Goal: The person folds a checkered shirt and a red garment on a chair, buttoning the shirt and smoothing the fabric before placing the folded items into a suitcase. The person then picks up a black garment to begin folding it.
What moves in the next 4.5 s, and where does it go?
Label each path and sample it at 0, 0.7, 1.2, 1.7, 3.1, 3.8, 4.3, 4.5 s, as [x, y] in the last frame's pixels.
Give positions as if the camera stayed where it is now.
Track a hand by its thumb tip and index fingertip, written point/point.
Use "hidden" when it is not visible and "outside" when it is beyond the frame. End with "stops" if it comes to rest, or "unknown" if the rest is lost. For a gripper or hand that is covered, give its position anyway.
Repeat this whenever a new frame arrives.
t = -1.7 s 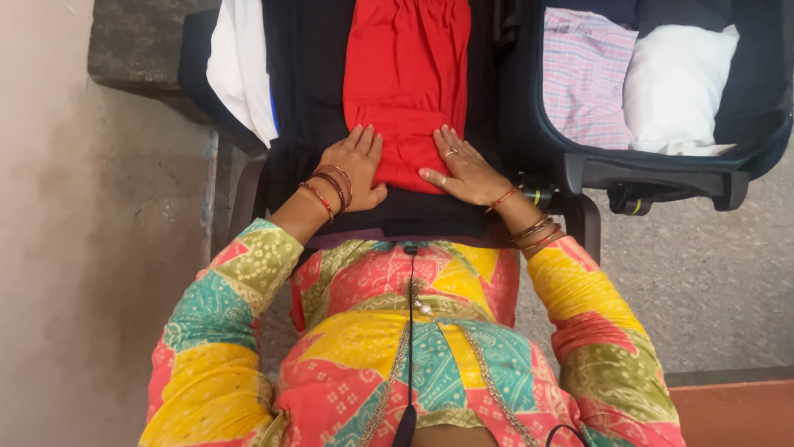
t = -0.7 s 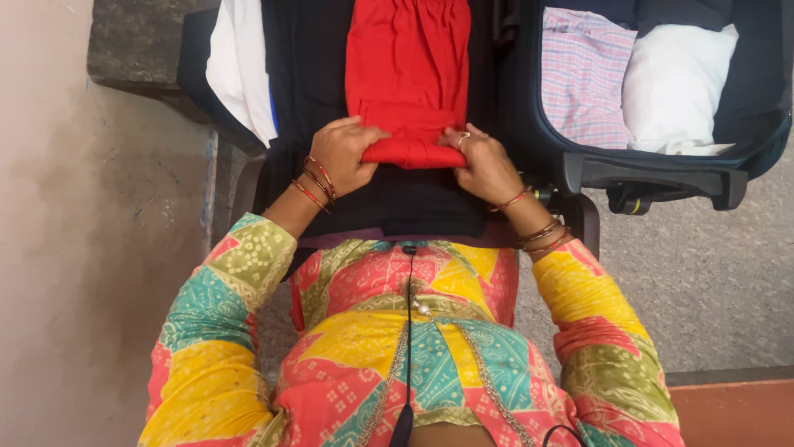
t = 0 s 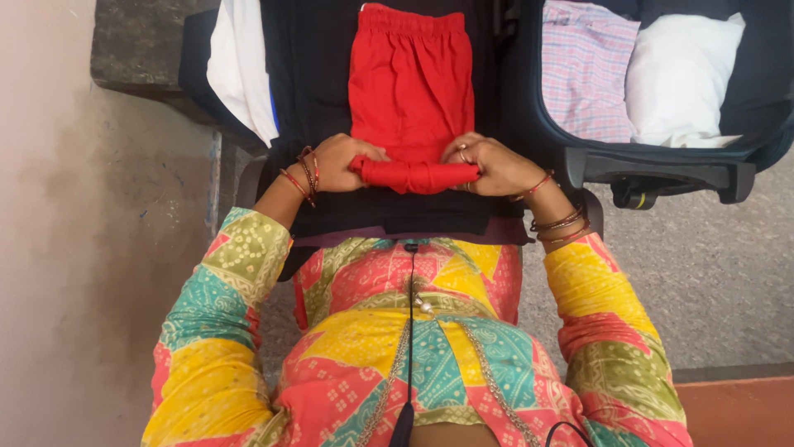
red garment: [412, 102] [415, 124] [407, 100] [410, 102] [644, 25] [586, 42] [583, 57] [598, 48]
left hand: [374, 182]/[387, 164] [380, 176]/[390, 130] [368, 112]/[359, 95] [350, 98]/[335, 89] unknown
right hand: [454, 193]/[450, 174] [450, 172]/[447, 165] [439, 131]/[449, 112] [447, 138]/[477, 115] [653, 55]/[680, 28] [630, 45]/[664, 6] [604, 80]/[657, 17] [584, 112]/outside

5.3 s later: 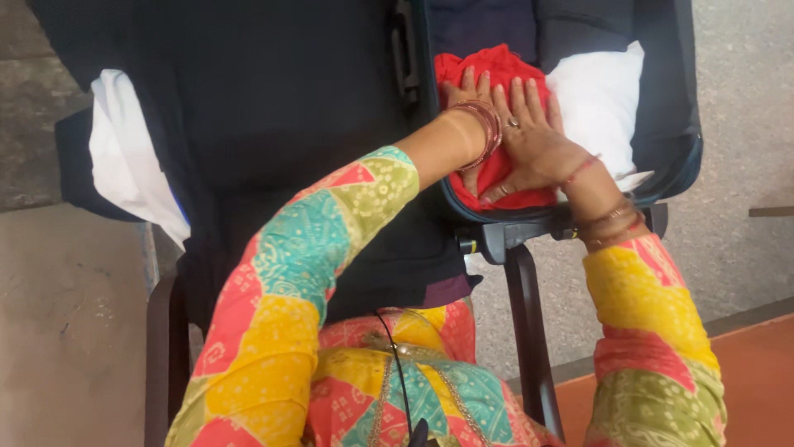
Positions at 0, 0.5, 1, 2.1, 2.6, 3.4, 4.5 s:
black T-shirt: [285, 124] [285, 124] [285, 124] [285, 124] [294, 190] [282, 200] [267, 142]
left hand: [463, 198]/[501, 97] [477, 162]/[485, 97] [492, 174]/[482, 108] [328, 322]/[331, 268] [320, 289]/[308, 286] [328, 296]/[317, 297] [394, 29]/[377, 30]
right hand: [486, 206]/[501, 90] [481, 214]/[495, 103] [493, 195]/[495, 119] [452, 295]/[411, 239] [448, 262]/[428, 252] [437, 272]/[427, 265] [404, 270]/[391, 250]

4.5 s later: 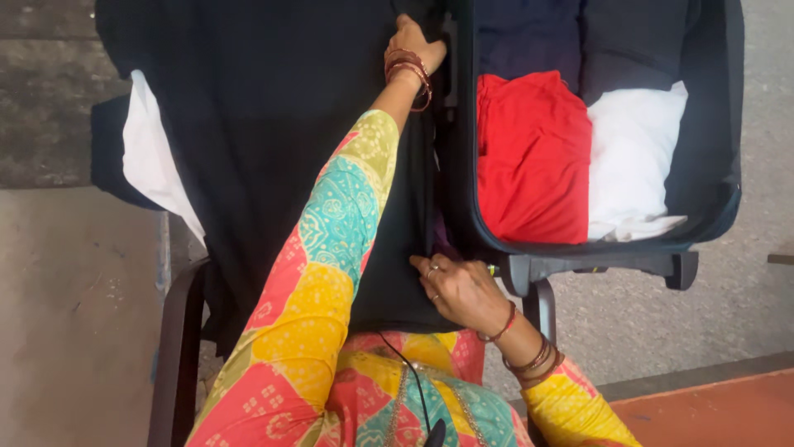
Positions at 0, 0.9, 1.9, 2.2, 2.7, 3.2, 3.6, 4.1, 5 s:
black T-shirt: [304, 137] [335, 149] [297, 112] [309, 119] [313, 165] [309, 155] [330, 161] [319, 159] [323, 151]
left hand: [442, 36]/[424, 33] [348, 8]/[339, 5] outside [427, 106]/[411, 56] [396, 212]/[398, 204] [377, 203]/[378, 203] [348, 54]/[320, 30] [325, 99]/[278, 63] [108, 10]/[93, 5]
right hand: [424, 282]/[414, 260] [437, 289]/[415, 260] [447, 300]/[418, 250] [454, 305]/[432, 242] [419, 335]/[417, 299] [402, 312]/[393, 257] [397, 327]/[385, 271] [396, 322]/[385, 266] [356, 125]/[378, 79]

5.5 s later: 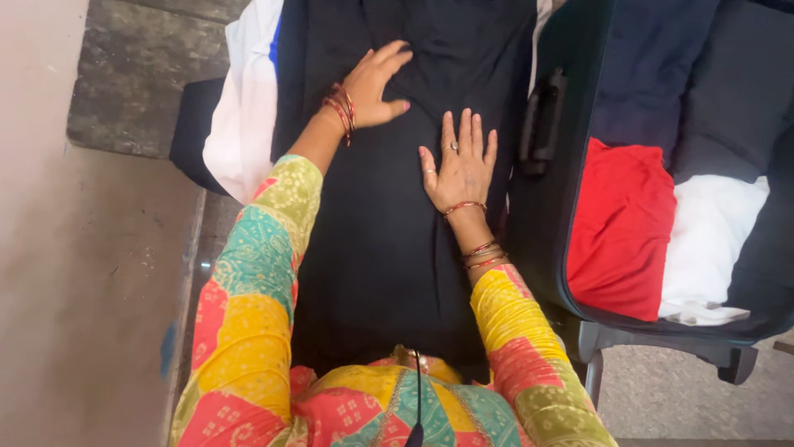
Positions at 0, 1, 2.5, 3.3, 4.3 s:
black T-shirt: [391, 174] [395, 167] [395, 204] [382, 202] [380, 211]
left hand: [403, 96]/[409, 49] [444, 79]/[437, 24] [314, 264]/[293, 232] [311, 260]/[290, 260] [399, 433]/[416, 425]
right hand: [424, 149]/[451, 112] [419, 151]/[446, 117] [444, 352]/[455, 284] [452, 334]/[460, 331] [455, 315]/[468, 300]

